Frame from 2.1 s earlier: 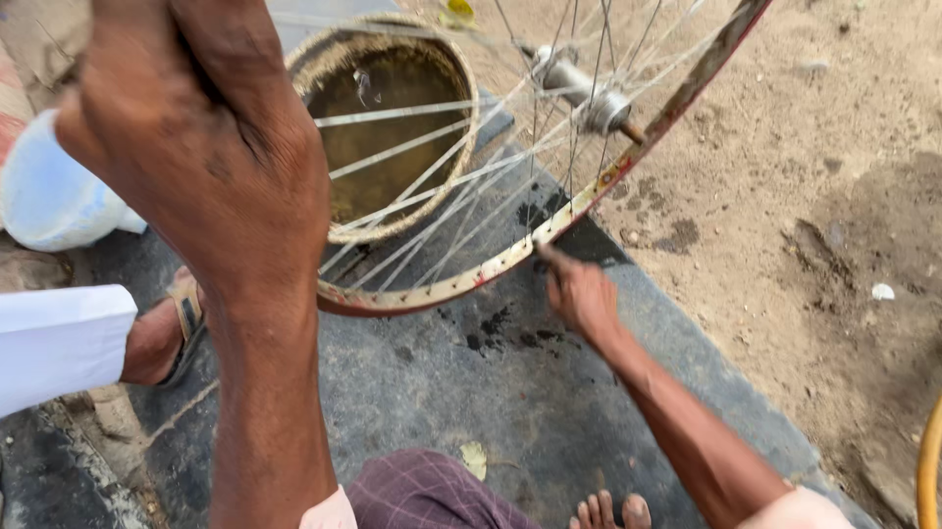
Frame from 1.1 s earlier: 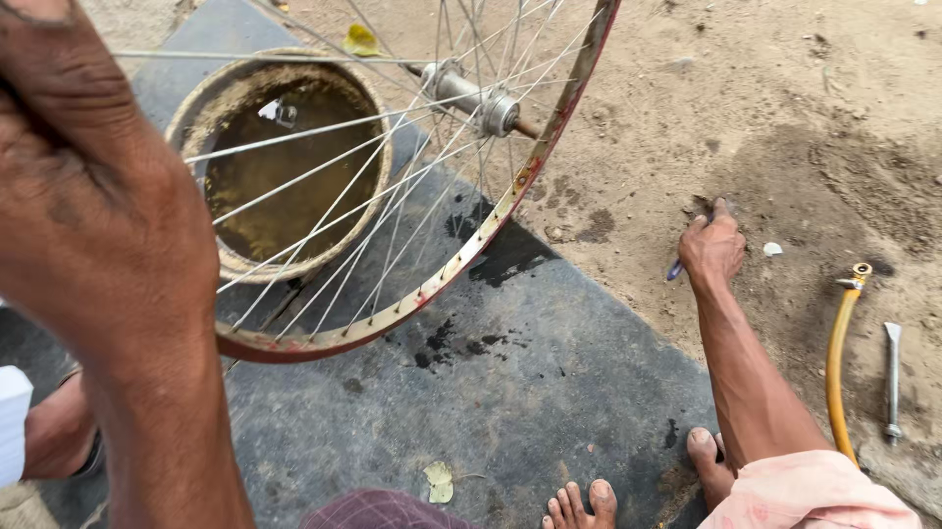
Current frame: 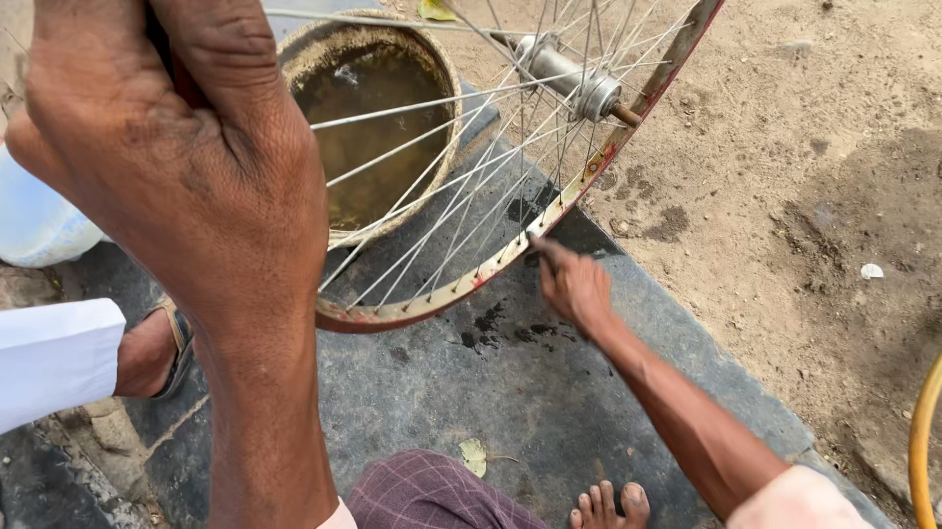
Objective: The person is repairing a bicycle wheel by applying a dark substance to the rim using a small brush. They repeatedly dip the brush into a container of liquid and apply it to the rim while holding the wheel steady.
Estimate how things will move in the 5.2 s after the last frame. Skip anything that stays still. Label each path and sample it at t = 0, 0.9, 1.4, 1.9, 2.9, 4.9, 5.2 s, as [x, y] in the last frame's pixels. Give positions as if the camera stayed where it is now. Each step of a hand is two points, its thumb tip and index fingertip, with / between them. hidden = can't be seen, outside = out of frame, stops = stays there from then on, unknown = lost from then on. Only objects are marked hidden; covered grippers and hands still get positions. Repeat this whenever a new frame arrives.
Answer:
red-rimmed bicycle wheel: [565, 76] [578, 89] [590, 97] [558, 87] [545, 101] hidden [533, 396]
small blue toothbrush: [556, 273] [558, 279] [515, 277] [553, 312] [543, 271] hidden [598, 315]
left hand: [232, 53]/[248, 13] [261, 50]/[244, 100] [265, 80]/[234, 108] [242, 78]/[218, 91] [245, 64]/[257, 102] [378, 300]/[361, 217] [381, 287]/[341, 195]
right hand: [546, 258]/[534, 240] [543, 274]/[532, 251] [509, 279]/[496, 258] [541, 294]/[527, 275] [529, 283]/[518, 264] [483, 239]/[470, 216] [567, 276]/[553, 251]

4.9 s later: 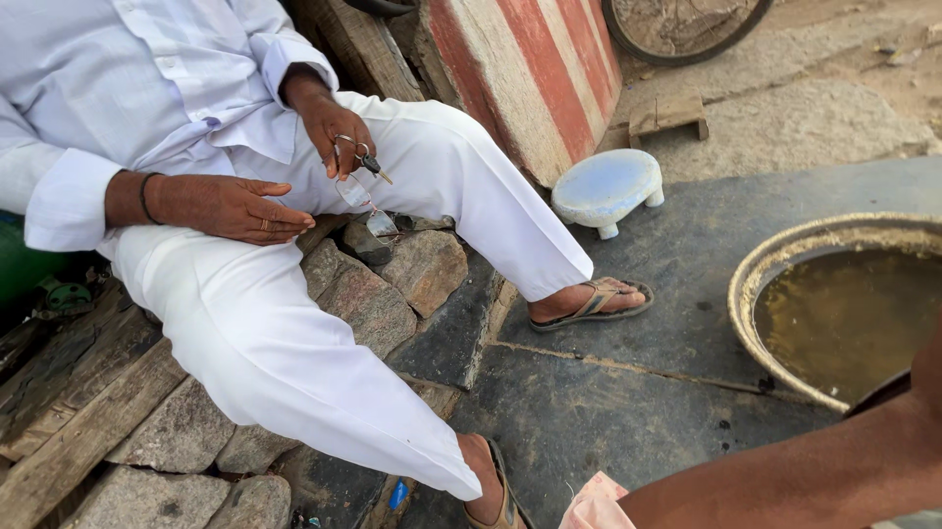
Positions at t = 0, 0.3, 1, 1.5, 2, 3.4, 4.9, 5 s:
small blue toothbrush: hidden outside outside [870, 508] [874, 505] outside outside outside
right hand: [878, 432]/[880, 402] outside outside/[939, 489] [874, 503]/[884, 488] [887, 501]/[905, 484] outside/[939, 487] [894, 522]/[905, 491] [880, 515]/[890, 487]

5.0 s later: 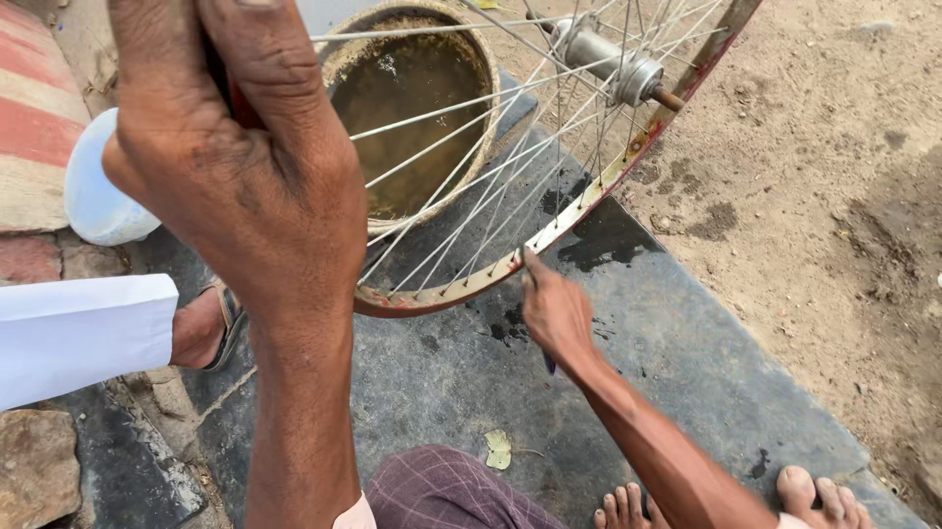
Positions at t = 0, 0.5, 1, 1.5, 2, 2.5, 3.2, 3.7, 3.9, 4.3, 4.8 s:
red-rimmed bicycle wheel: [603, 60] [623, 36] [569, 28] [587, 28] [570, 60] [587, 48] [589, 48] [599, 65] [593, 67] [595, 113] [585, 105]
small blue toothbrush: [537, 306] [539, 291] [574, 272] [579, 251] [585, 254] [556, 257] [604, 278] [592, 235] [597, 237] [600, 251] [587, 297]
left hand: [260, 59]/outside [252, 62]/outside [203, 26]/outside [209, 18]/outside [250, 26]/[277, 17] [257, 81]/outside [247, 47]/outside [264, 57]/[279, 33] [252, 54]/[278, 48] [276, 101]/[271, 69] [227, 7]/[233, 102]
right hand: [537, 280]/[530, 252] [540, 272]/[532, 243] [569, 237]/[560, 216] [577, 228]/[571, 215] [570, 242]/[563, 230] [559, 250]/[556, 215] [581, 248]/[570, 234] [578, 232]/[569, 216] [582, 240]/[576, 227] [591, 244]/[585, 226] [566, 287]/[555, 255]

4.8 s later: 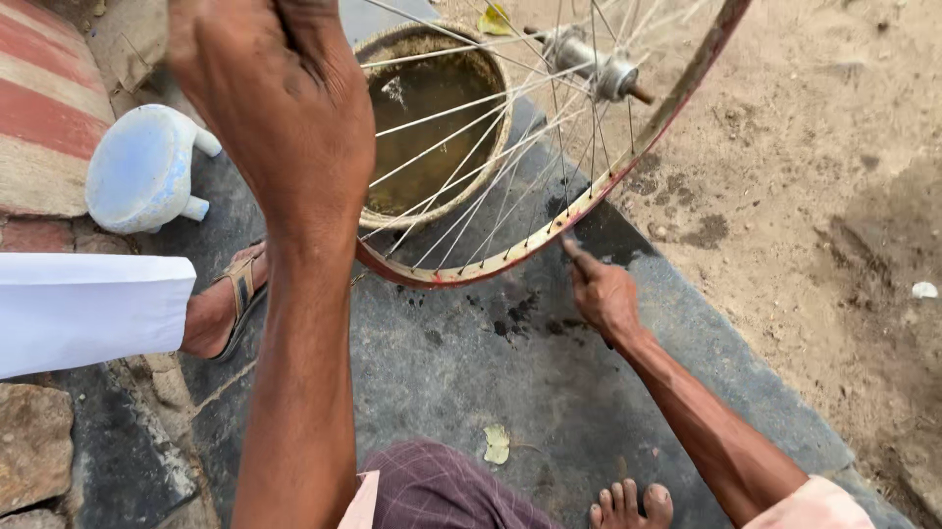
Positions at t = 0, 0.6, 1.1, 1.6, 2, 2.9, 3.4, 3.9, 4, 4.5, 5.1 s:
red-rimmed bicycle wheel: [589, 63] [626, 23] outside [610, 24] [609, 22] [620, 16] outside outside [604, 10] [601, 21] [587, 28]
small blue toothbrush: [586, 282] hidden hidden [688, 279] [726, 191] [575, 224] [576, 223] [570, 246] [567, 270] stops
left hand: outside/[295, 50] outside outside outside outside/[317, 31] [313, 32]/outside [329, 24]/outside [299, 125]/[279, 61] [292, 134]/[271, 67] [299, 139]/[266, 50] [289, 145]/[245, 59]
right hand: [565, 272]/[556, 242] [396, 253]/[390, 214] [389, 230]/[391, 211] [669, 282]/[652, 268] [736, 206]/[740, 206] [569, 223]/[552, 204] [572, 219]/[558, 206] [561, 249]/[549, 226] [560, 248]/[546, 226] stops

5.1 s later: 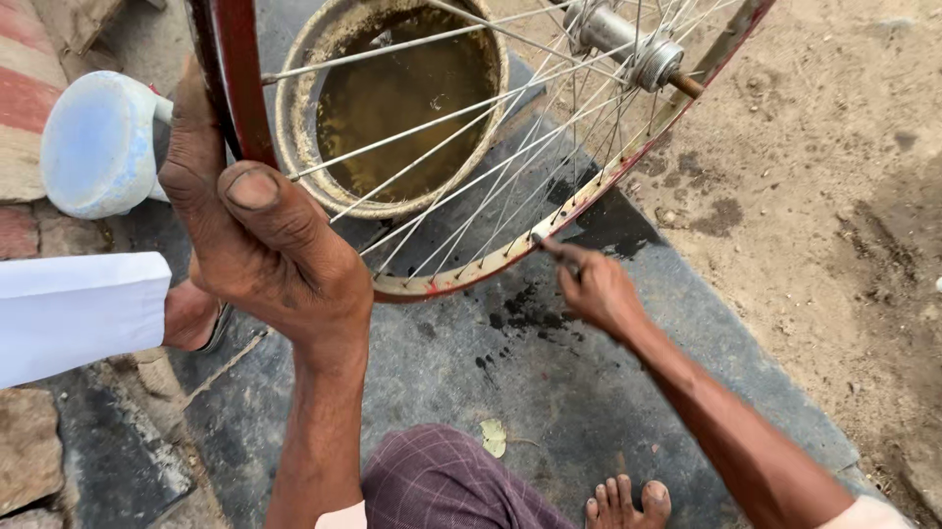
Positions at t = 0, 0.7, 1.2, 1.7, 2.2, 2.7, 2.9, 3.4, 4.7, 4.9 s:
red-rimmed bicycle wheel: [621, 41] [627, 49] [648, 35] [680, 1] [663, 20] [680, 6] [668, 5] outside [660, 17] [659, 30]
small blue toothbrush: [571, 270] [566, 277] [549, 299] [807, 227] outside [616, 248] [601, 260] [579, 260] [556, 290] [555, 272]
left hand: [251, 192]/[191, 79] [259, 178]/[205, 84] [265, 177]/[212, 73] [269, 207]/[226, 129] [301, 213]/[270, 144] [312, 145]/[272, 47] [292, 145]/[225, 40] [288, 168]/[213, 57] [289, 166]/[214, 48] [285, 183]/[217, 62]
right hand: [560, 254]/[541, 229] [561, 252]/[540, 229] [536, 271]/[523, 246] [814, 205]/[814, 181] outside [609, 228]/[595, 208] [579, 237]/[569, 211] [571, 225]/[559, 204] [541, 254]/[524, 232] [542, 256]/[521, 234]

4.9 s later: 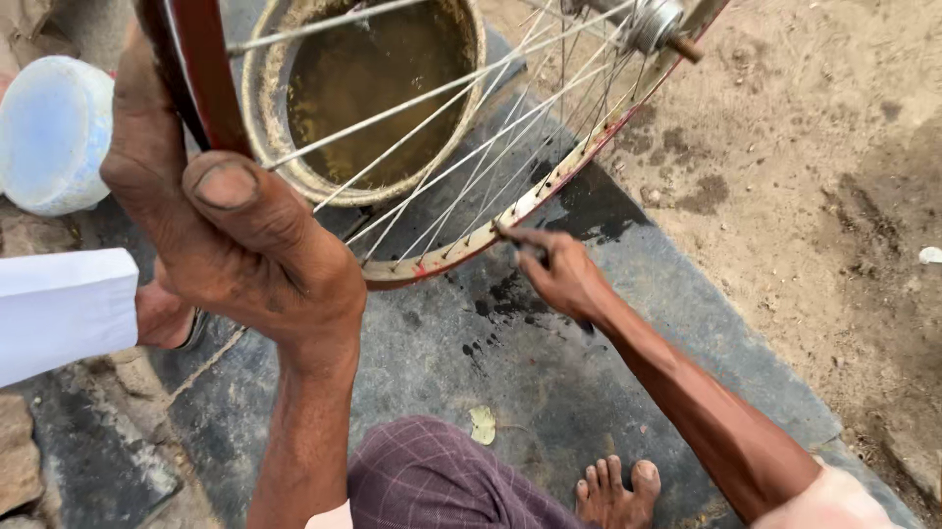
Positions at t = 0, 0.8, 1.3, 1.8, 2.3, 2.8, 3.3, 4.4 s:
red-rimmed bicycle wheel: [624, 12] [616, 27] [620, 21] outside outside outside outside [609, 3]
small blue toothbrush: [542, 264] [551, 252] [531, 288] [521, 283] [537, 279] [526, 275] [544, 280] [587, 242]
left hand: [223, 192]/[139, 61] [237, 192]/[156, 85] [231, 183]/[135, 92] [232, 184]/[164, 79] [251, 185]/[177, 77] [254, 185]/[174, 83] [240, 174]/[154, 67] [164, 113]/[104, 3]
right hand: [529, 249]/[507, 226] [521, 230]/[499, 213] [522, 236]/[512, 220] [521, 240]/[511, 213] [529, 245]/[523, 223] [524, 231]/[517, 209] [532, 226]/[524, 204] [552, 235]/[541, 212]

